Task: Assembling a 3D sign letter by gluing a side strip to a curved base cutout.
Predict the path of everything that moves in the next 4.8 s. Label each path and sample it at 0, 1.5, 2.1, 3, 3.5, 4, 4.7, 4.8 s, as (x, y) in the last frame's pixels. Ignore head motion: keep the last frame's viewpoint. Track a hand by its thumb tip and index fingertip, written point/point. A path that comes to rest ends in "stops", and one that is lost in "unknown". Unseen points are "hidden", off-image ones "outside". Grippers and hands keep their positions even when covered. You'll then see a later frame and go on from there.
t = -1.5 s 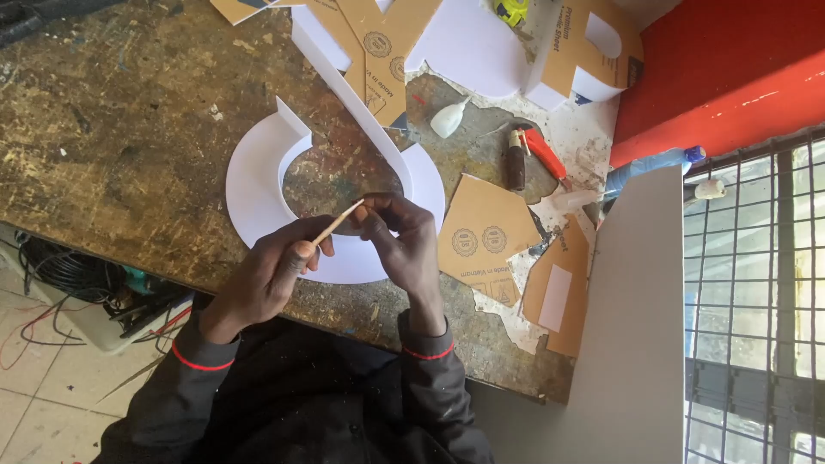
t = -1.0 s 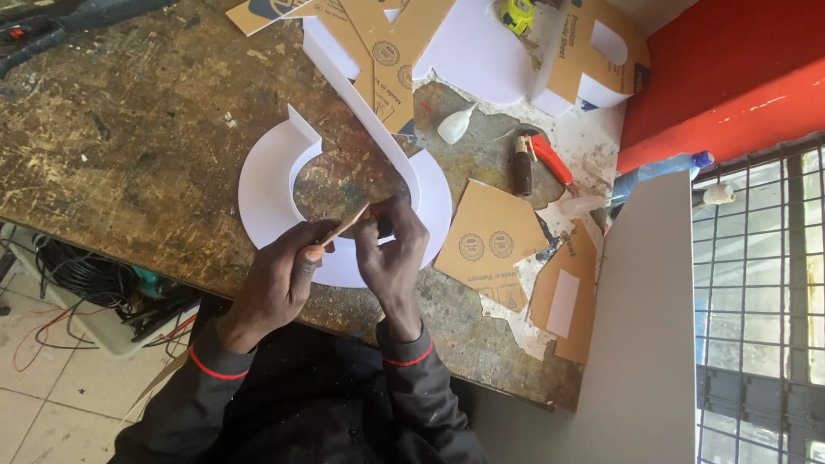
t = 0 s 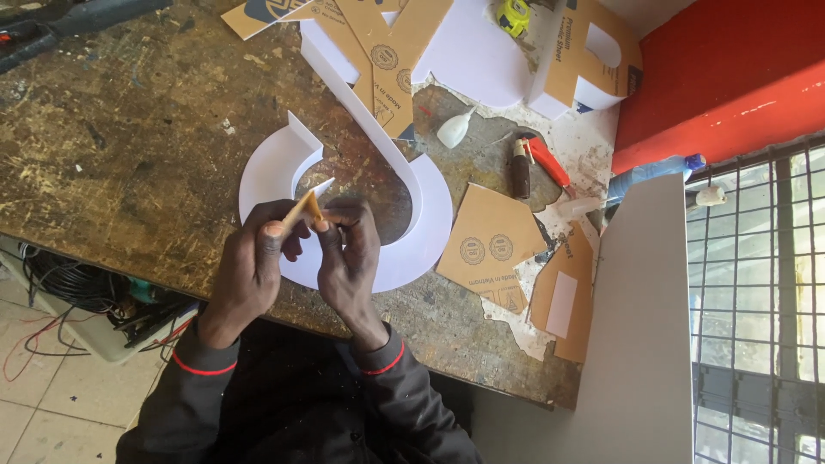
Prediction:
long white plastic strip: (299, 209) (221, 144) (343, 157) (320, 153) (360, 169) (332, 133) (426, 151) (425, 153)
brown backing paper strip: (313, 206) (246, 191) (323, 239) (300, 242) (336, 259) (373, 310) (375, 257) (378, 261)
left hand: (267, 222)/(300, 209) (177, 198)/(236, 199) (313, 204)/(341, 175) (293, 167)/(332, 179) (340, 200)/(348, 183) (288, 176)/(308, 211) (363, 227)/(379, 179) (370, 232)/(387, 183)
right hand: (326, 216)/(319, 216) (278, 224)/(267, 209) (311, 231)/(319, 209) (318, 269)/(348, 200) (344, 205)/(342, 205) (357, 261)/(348, 261) (400, 185)/(407, 176) (405, 187)/(409, 179)

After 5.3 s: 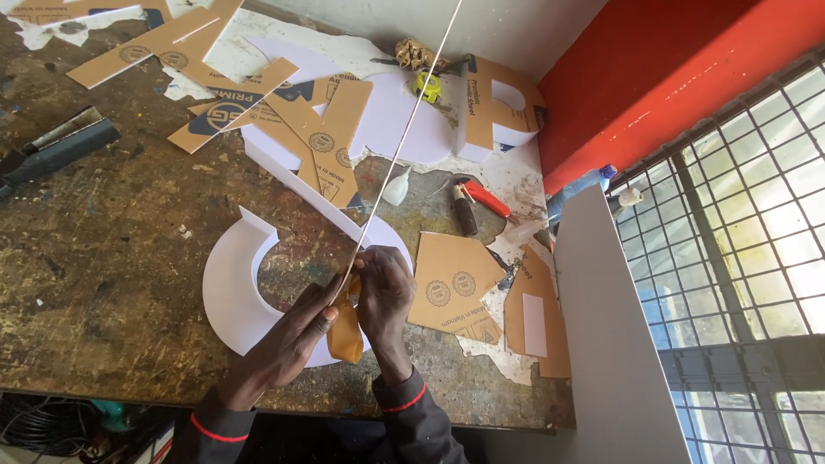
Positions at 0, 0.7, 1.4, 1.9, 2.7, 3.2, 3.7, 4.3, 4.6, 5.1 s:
long white plastic strip: (367, 227) (359, 228) (295, 226) (335, 206) (312, 202) (337, 203) (322, 241) (328, 246) (310, 246) (298, 238)
brown backing paper strip: (344, 325) (318, 328) (295, 324) (316, 301) (326, 329) (331, 283) (352, 304) (340, 303) (328, 301) (299, 304)
left hand: (333, 313)/(348, 270) (308, 303)/(327, 265) (274, 265)/(297, 234) (300, 306)/(306, 263) (294, 241)/(316, 259) (319, 275)/(328, 244) (299, 264)/(312, 239) (326, 281)/(316, 247) (282, 271)/(311, 255) (292, 235)/(304, 226)
right hand: (363, 256)/(356, 261) (354, 270)/(344, 275) (302, 308)/(306, 288) (330, 275)/(324, 275) (324, 296)/(315, 300) (327, 288)/(346, 275) (353, 282)/(363, 261) (328, 263)/(334, 266) (317, 264)/(321, 269) (286, 325)/(288, 279)

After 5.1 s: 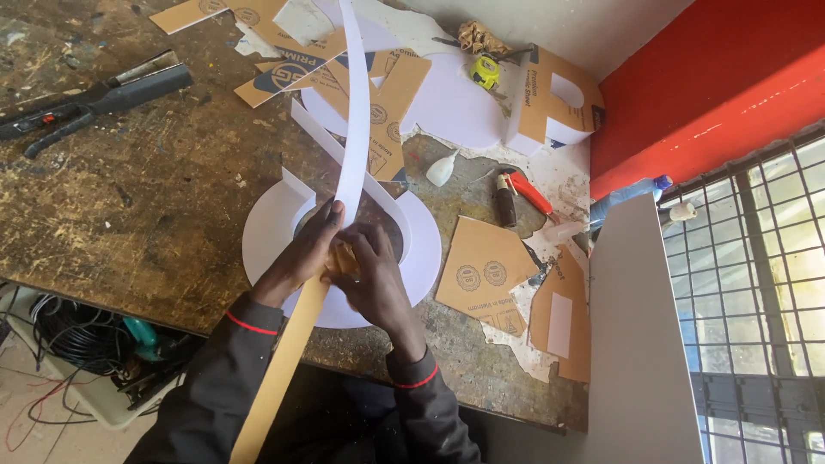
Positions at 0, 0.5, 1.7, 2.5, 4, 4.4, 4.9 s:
long white plastic strip: (348, 200) (340, 221) (382, 213) (343, 213) (134, 280) (116, 292) (111, 309)
brown backing paper strip: (342, 262) (352, 274) (403, 343) (378, 344) (440, 275) (448, 255) (523, 238)
left hand: (346, 194)/(353, 190) (318, 234)/(354, 235) (360, 285)/(359, 245) (360, 295)/(343, 240) (249, 283)/(148, 278) (171, 298)/(76, 324) (143, 287)/(100, 280)
right hand: (327, 280)/(335, 236) (338, 249)/(337, 251) (364, 292)/(366, 295) (356, 284)/(354, 272) (463, 252)/(467, 247) (481, 239)/(492, 228) (545, 221)/(528, 213)

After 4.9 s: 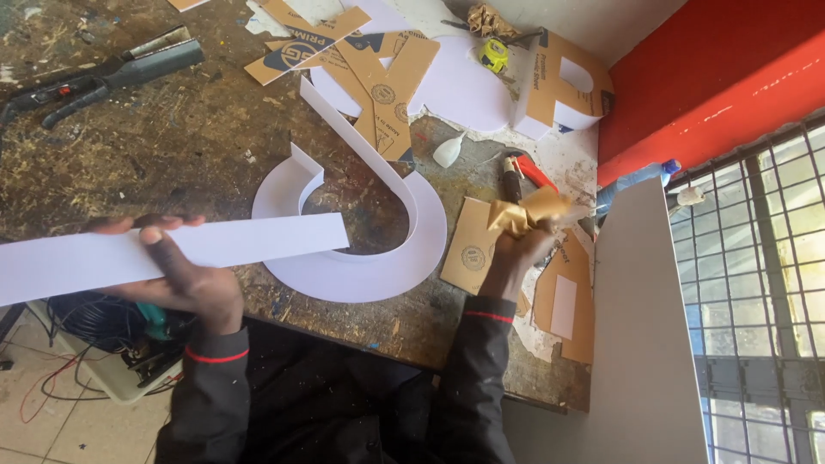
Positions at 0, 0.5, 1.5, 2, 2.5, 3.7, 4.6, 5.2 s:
long white plastic strip: (122, 255) (236, 240) (279, 222) (317, 245) (315, 247) (328, 223) (339, 223) (330, 218)
brown backing paper strip: (526, 213) (421, 228) (532, 52) (580, 58) stops
left hand: (153, 237)/(112, 227) (244, 227)/(208, 211) (264, 225)/(274, 204) (364, 330)/(389, 321) (302, 229)/(346, 199) (351, 226)/(316, 243) (358, 220)/(343, 234) (348, 213)/(337, 220)
right hand: (548, 198)/(531, 192) (427, 194)/(442, 194) (515, 145)/(549, 136) (389, 188)/(378, 183) (325, 235)/(327, 246) (369, 207)/(368, 202) (383, 203)/(379, 205) (369, 214)/(362, 212)

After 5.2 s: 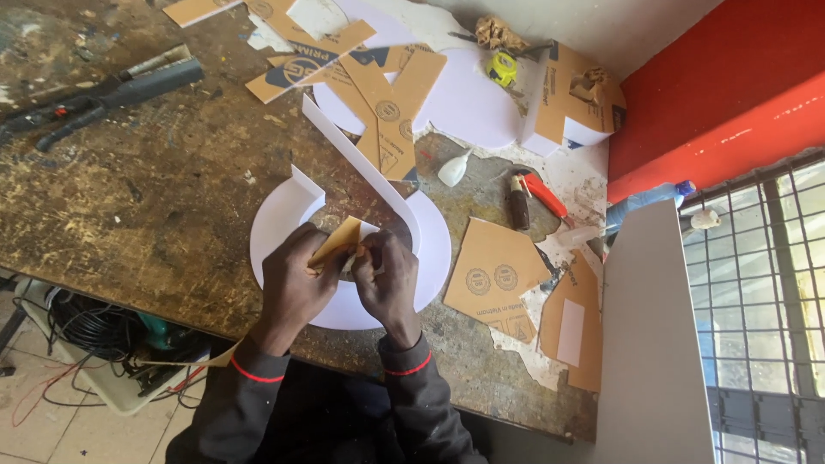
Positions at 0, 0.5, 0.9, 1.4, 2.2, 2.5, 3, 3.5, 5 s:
long white plastic strip: (329, 253) (359, 231) (238, 341) (367, 265) (299, 322) (349, 288) (335, 302) (341, 310) (357, 209)
printed brown backing paper strip: (339, 240) (344, 231) (364, 255) (355, 269) (373, 279) (360, 267) (351, 288) (379, 280) (348, 278)
left hand: (347, 246)/(336, 255) (351, 251)/(364, 231) (360, 250)/(373, 245) (347, 262)/(367, 260) (366, 256)/(388, 261) (321, 261)/(343, 268) (319, 262)/(344, 253) (353, 290)/(384, 300) (340, 205)/(352, 204)
right hand: (369, 249)/(362, 247) (356, 257)/(351, 255) (391, 243)/(399, 235) (391, 235)/(378, 253) (391, 235)/(380, 232) (418, 217)/(407, 204) (472, 212)/(461, 197) (508, 161)/(493, 152) (387, 290)/(385, 288)

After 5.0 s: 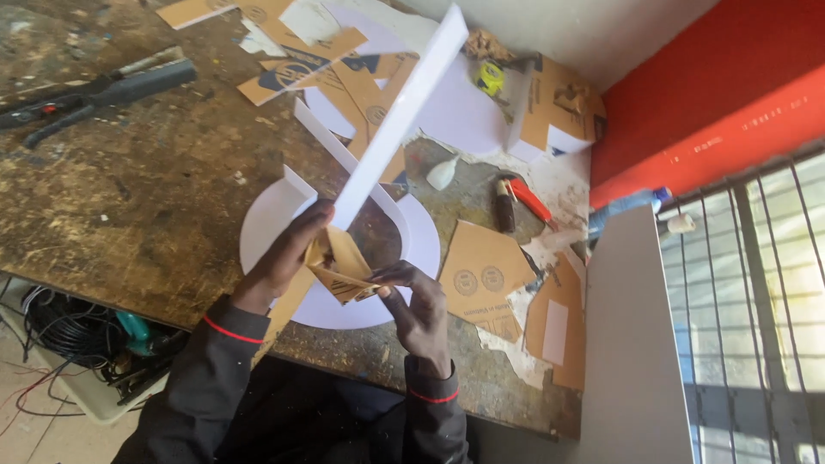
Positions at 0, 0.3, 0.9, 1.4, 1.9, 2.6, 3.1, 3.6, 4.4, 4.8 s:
long white plastic strip: (348, 209) (352, 217) (389, 207) (402, 211) (401, 198) (412, 215) (374, 219) (398, 209) (386, 177) (427, 172)
printed brown backing paper strip: (339, 273) (371, 307) (381, 254) (407, 236) (399, 230) (386, 249) (356, 310) (376, 287) (371, 295) (387, 285)
left hand: (331, 204)/(343, 204) (345, 215)/(350, 220) (373, 219)/(381, 224) (365, 245)/(387, 233) (363, 251)/(383, 246) (348, 251)/(376, 249) (350, 239)/(366, 253) (362, 241)/(385, 246) (341, 232)/(367, 244) (369, 235)/(389, 233)
right hand: (378, 286)/(375, 283) (391, 315)/(381, 316) (357, 255)/(372, 245) (392, 236)/(396, 238) (395, 233)/(400, 205) (396, 252)/(385, 227) (336, 329)/(347, 303) (368, 266)/(367, 262) (361, 291)/(373, 272) (371, 266)/(369, 262)

